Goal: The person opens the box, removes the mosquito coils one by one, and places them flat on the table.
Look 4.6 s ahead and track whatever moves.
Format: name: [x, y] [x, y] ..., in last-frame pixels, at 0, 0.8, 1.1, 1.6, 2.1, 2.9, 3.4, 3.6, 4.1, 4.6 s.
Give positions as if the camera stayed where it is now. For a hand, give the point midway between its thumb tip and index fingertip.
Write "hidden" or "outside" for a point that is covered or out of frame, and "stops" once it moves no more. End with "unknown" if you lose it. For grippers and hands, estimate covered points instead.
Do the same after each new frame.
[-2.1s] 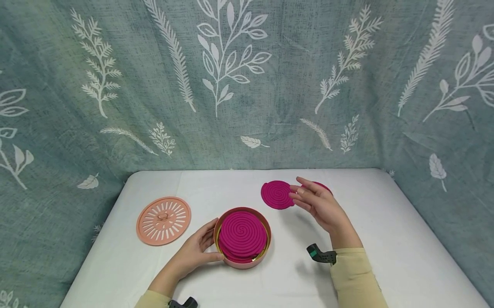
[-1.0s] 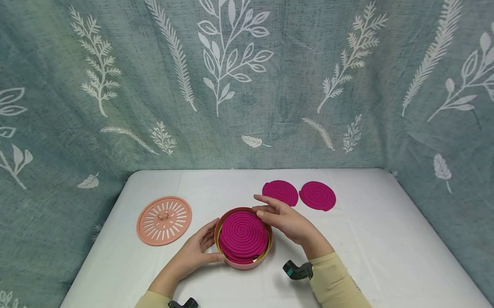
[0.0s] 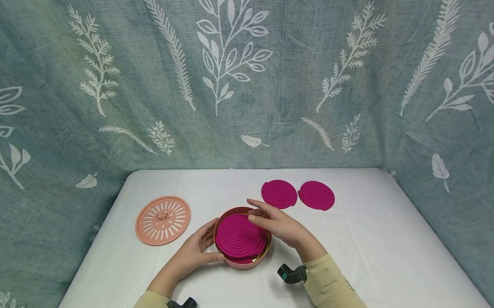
magenta spiral mosquito coil: [239, 235] [238, 237] [238, 237] [239, 237] [239, 238] [240, 238] [243, 235] [246, 229] [258, 217] [280, 207]
right hand: [254, 207] [255, 204] [257, 204] [260, 206] [259, 211] [257, 219] [259, 217] [264, 213] [279, 203] [300, 197]

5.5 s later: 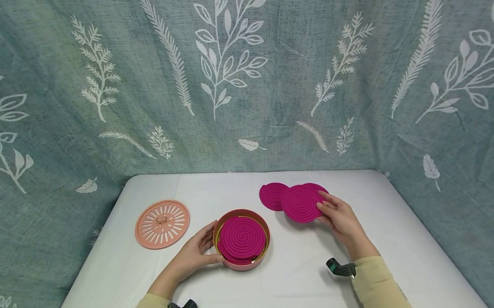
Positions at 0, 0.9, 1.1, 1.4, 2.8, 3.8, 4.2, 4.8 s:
magenta spiral mosquito coil: [302, 204] [327, 195] [332, 193] [340, 191] [349, 196] stops
right hand: [321, 196] [346, 190] [352, 189] [359, 188] [369, 195] [376, 191] [353, 188] [317, 190]

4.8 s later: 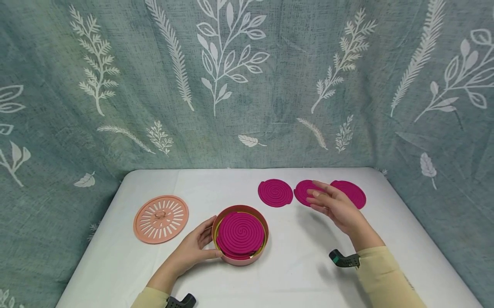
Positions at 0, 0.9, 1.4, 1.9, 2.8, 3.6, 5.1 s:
right hand: [316, 187] [280, 196] [260, 204] [246, 209] [246, 206] [250, 204] [252, 216]

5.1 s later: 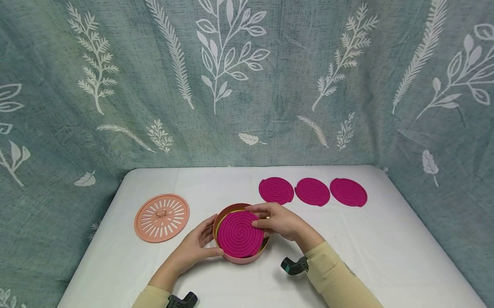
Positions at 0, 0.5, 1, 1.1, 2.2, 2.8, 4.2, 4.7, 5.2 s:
magenta spiral mosquito coil: [241, 234] [243, 223] [253, 214] [258, 212] [291, 215] [288, 224] stops
right hand: [253, 215] [260, 205] [272, 199] [276, 198] [310, 206] [306, 213] [313, 218] [313, 219] [312, 212]

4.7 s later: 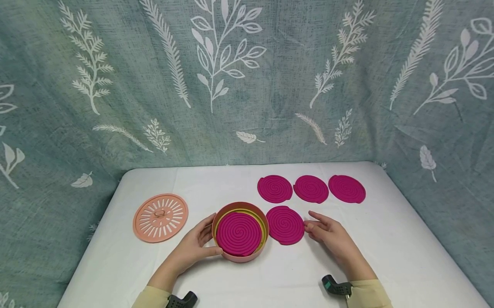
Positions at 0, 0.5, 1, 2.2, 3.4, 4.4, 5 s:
right hand: [312, 216] [311, 210] [297, 203] [267, 204] [244, 212] [252, 202] [254, 203]

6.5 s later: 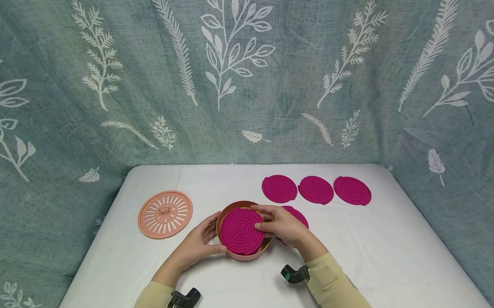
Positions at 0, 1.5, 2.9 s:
magenta spiral mosquito coil: [243, 231] [260, 219] [297, 218]
right hand: [258, 214] [279, 206] [317, 209]

